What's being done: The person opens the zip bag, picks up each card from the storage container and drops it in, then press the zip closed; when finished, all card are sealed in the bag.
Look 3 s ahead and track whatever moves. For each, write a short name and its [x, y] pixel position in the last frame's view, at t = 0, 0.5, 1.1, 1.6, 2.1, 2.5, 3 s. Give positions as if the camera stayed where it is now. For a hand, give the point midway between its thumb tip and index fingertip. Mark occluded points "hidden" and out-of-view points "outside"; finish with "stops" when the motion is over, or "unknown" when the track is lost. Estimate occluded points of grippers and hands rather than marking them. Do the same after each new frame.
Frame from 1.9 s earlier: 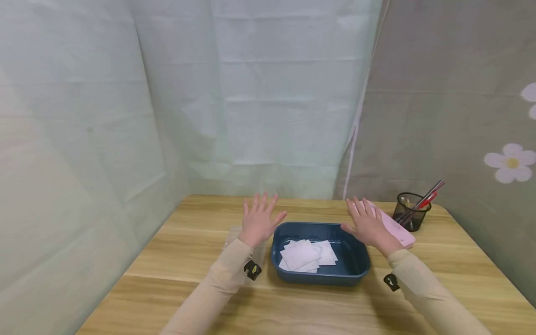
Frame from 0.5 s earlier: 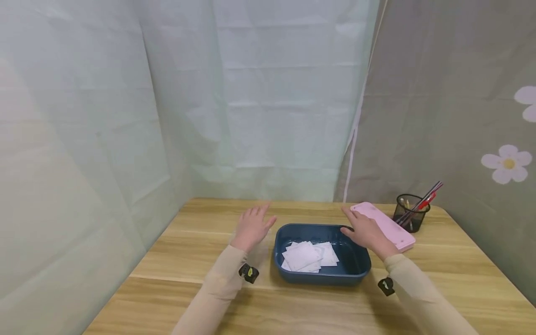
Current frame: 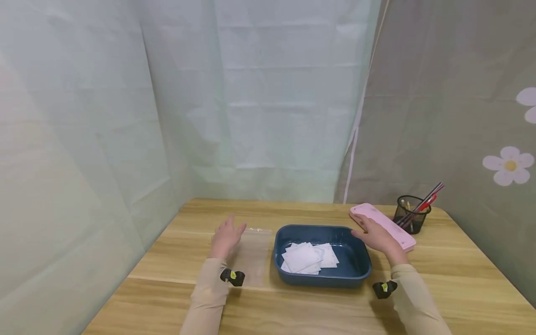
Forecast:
clear plastic zip bag: [249, 257] [249, 257] [246, 256] [244, 247] [245, 238] [246, 231] [264, 220]
left hand: [230, 219] [229, 236] [231, 239] [228, 228] [230, 216] [231, 210] [250, 201]
right hand: [344, 224] [342, 235] [345, 236] [345, 236] [345, 237] [345, 235] [334, 217]

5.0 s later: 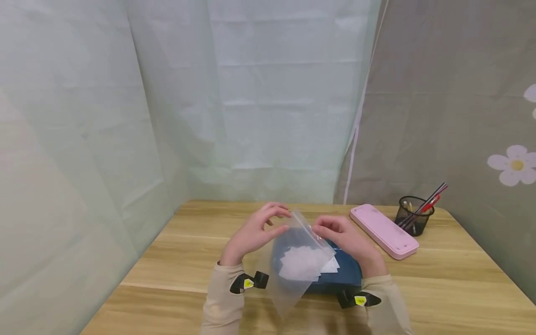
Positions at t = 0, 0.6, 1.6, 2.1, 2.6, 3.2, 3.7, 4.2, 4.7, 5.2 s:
clear plastic zip bag: [294, 261] [292, 261] [291, 252] [289, 243] [288, 239] [290, 233] [294, 232] [292, 235] [287, 234] [285, 228]
left hand: [281, 223] [298, 232] [292, 237] [294, 237] [294, 237] [295, 233] [294, 231] [294, 232] [291, 235] [276, 233]
right hand: [305, 233] [297, 233] [295, 237] [295, 240] [295, 238] [296, 234] [296, 231] [295, 232] [293, 237] [303, 228]

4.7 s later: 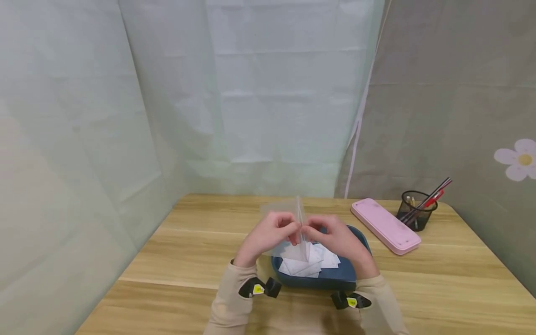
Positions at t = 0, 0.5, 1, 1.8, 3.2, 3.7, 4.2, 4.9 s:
clear plastic zip bag: [286, 230] [285, 224] [289, 226] [288, 249] [277, 235] [272, 237] stops
left hand: [290, 231] [275, 229] [261, 227] [281, 240] [270, 231] [269, 230] [267, 229] [263, 228]
right hand: [293, 233] [303, 224] [307, 217] [298, 226] [302, 218] [293, 236] [290, 254] [288, 256]

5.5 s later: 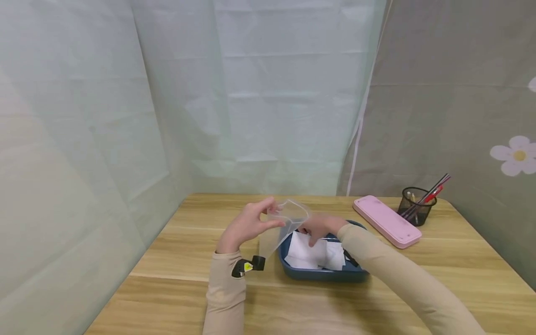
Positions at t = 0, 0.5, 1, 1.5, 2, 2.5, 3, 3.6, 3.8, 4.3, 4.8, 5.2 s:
white card: [307, 248] [307, 243] [314, 228] [319, 211] [329, 203] [332, 203] [335, 202] [333, 192] [323, 190] [307, 188] [307, 200] [304, 204]
left hand: [271, 222] [268, 221] [267, 219] [265, 218] [267, 219] [267, 222] [267, 226] [267, 226] [267, 225] [274, 221] [280, 219] [286, 217]
right hand: [299, 242] [295, 234] [303, 217] [314, 201] [327, 194] [334, 191] [339, 191] [333, 190] [331, 189] [316, 193] [311, 202] [307, 204]

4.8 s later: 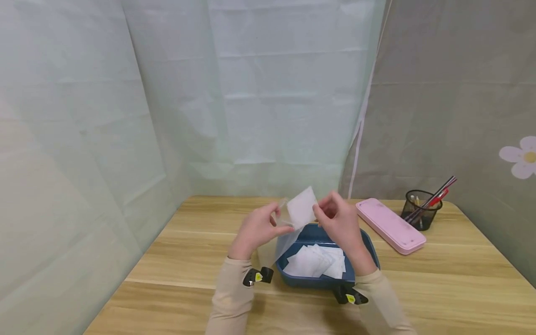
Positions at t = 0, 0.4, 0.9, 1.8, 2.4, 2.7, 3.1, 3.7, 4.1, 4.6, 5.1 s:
white card: [301, 207] [299, 211] [295, 212] [276, 238] [274, 245] [273, 244] [269, 244] [266, 247] stops
left hand: [277, 225] [282, 224] [283, 221] [280, 219] [272, 218] [270, 220] [267, 220] [265, 220] [265, 221] [266, 225] [266, 226]
right hand: [308, 208] [304, 210] [300, 209] [289, 226] [291, 229] [291, 221] [298, 214] [298, 225] [300, 228] [295, 255] [298, 263]

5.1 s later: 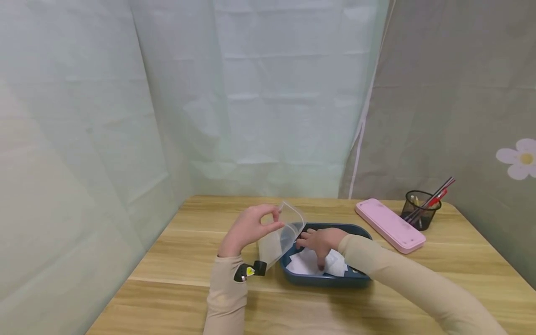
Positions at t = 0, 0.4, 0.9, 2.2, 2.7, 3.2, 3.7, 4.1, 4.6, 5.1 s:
clear plastic zip bag: [279, 236] [278, 235] [280, 236] [280, 241] [283, 238] [280, 234] [277, 233] [281, 227] [284, 220] [280, 214]
white card: [311, 262] [314, 257] [307, 248] [310, 222] [319, 207] [319, 206] [315, 219] [308, 221] [301, 218] [297, 217]
left hand: [271, 225] [270, 225] [270, 226] [274, 227] [277, 229] [274, 227] [281, 225] [285, 224] stops
right hand: [300, 261] [304, 251] [307, 238] [313, 216] [326, 201] [329, 197] [318, 205] [310, 208] [303, 205] [301, 206]

